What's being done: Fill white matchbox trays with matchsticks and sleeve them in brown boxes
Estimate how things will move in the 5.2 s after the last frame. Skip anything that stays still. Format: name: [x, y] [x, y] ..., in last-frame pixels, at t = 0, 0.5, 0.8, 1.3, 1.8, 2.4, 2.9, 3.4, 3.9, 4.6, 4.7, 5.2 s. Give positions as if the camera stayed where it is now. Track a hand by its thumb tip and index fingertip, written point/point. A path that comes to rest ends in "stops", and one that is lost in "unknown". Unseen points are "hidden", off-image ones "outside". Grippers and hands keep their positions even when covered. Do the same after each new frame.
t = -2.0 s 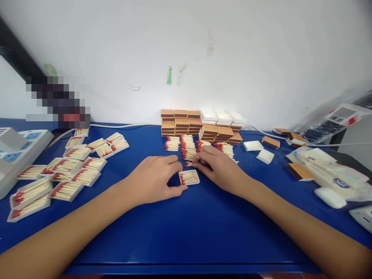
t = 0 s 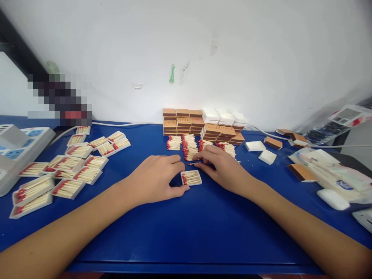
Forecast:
right hand: [197, 163]/[193, 161] [197, 164]/[198, 166] [198, 167]/[199, 169] [198, 163]/[194, 164] [197, 170]/[196, 173] [209, 160]/[211, 163] [209, 163]/[211, 165] [205, 165]/[207, 168] [201, 175]/[202, 179] [203, 181]/[201, 183] stops

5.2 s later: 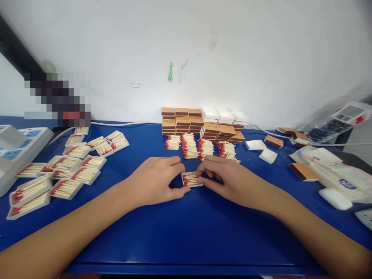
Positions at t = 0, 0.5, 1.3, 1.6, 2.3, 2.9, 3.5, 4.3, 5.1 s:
right hand: [202, 178]/[201, 181] [199, 177]/[200, 181] [212, 159]/[212, 162] [211, 160]/[212, 164] [210, 165]/[211, 169] [204, 171]/[203, 175] [209, 161]/[210, 164] [203, 162]/[195, 159] [198, 172]/[199, 176]

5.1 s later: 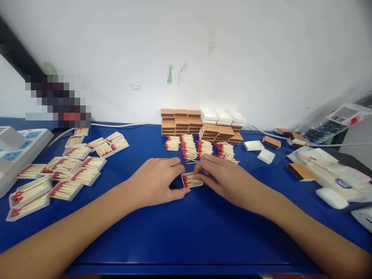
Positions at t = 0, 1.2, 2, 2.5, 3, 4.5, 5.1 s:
right hand: [197, 173]/[199, 176] [198, 165]/[200, 169] [195, 164]/[190, 162] [194, 163]/[196, 166] [197, 175]/[199, 178] [199, 182]/[190, 190] [212, 158]/[214, 161]

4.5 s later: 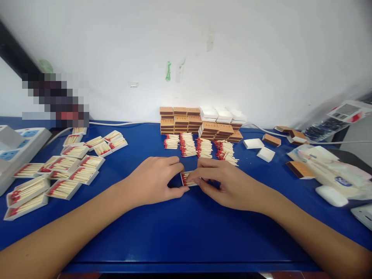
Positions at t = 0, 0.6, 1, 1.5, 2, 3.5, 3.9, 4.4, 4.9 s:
right hand: [198, 181]/[189, 188] [211, 157]/[213, 159] [209, 160]/[213, 164] [202, 178]/[201, 181] [208, 159]/[208, 162] [203, 167]/[205, 170] [209, 159]/[207, 160] [208, 159]/[209, 162] [207, 162]/[210, 166]

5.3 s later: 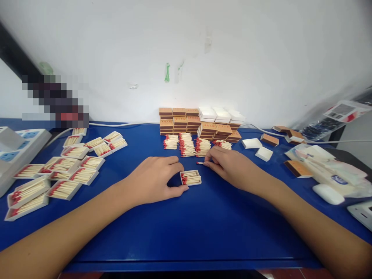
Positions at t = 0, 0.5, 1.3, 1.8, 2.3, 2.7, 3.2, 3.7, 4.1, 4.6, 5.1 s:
white tray filled with matches: [191, 177] [190, 177] [190, 178] [190, 179] [190, 179] [190, 180] [190, 180] [191, 177] [190, 174] [184, 156] [185, 159]
brown matchbox sleeve: hidden hidden hidden hidden hidden hidden [223, 128] [223, 128] [224, 128] [203, 151] [201, 154]
left hand: [185, 185]/[180, 175] [185, 185]/[179, 176] [185, 185]/[180, 175] [185, 186]/[181, 175] [185, 186]/[182, 176] [185, 185]/[179, 177] [185, 185]/[179, 177] [184, 184]/[181, 174] [184, 182]/[181, 172] [179, 165]/[174, 158] [181, 167]/[178, 159]
right hand: [207, 162]/[208, 164] [196, 173]/[197, 174] [198, 172]/[196, 176] [198, 173]/[193, 175] [198, 175]/[195, 178] [198, 176]/[186, 178] [199, 177]/[185, 178] [232, 133]/[231, 136] [224, 128]/[231, 136] [207, 147]/[217, 157] [205, 152]/[210, 159]

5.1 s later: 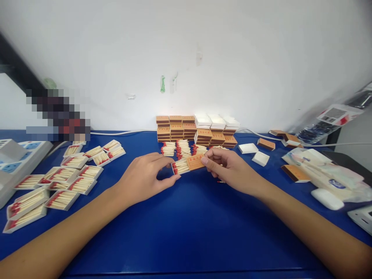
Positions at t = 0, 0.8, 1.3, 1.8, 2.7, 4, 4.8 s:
brown matchbox sleeve: [195, 162] [186, 175] [159, 129] [163, 126] stops
empty white matchbox tray: [248, 148] [248, 148] [248, 148] [248, 148] [247, 147] [197, 190] [190, 186]
left hand: [177, 175]/[174, 166] [187, 190]/[182, 173] [156, 135]/[154, 129] [164, 133]/[159, 127] [172, 168]/[170, 170] [190, 199]/[196, 175] [187, 195]/[185, 191]
right hand: [199, 160]/[206, 166] [195, 170]/[187, 166] [205, 156]/[202, 156] [207, 155]/[205, 160] [252, 146]/[257, 148] [234, 146]/[243, 148] [229, 183]/[234, 181]

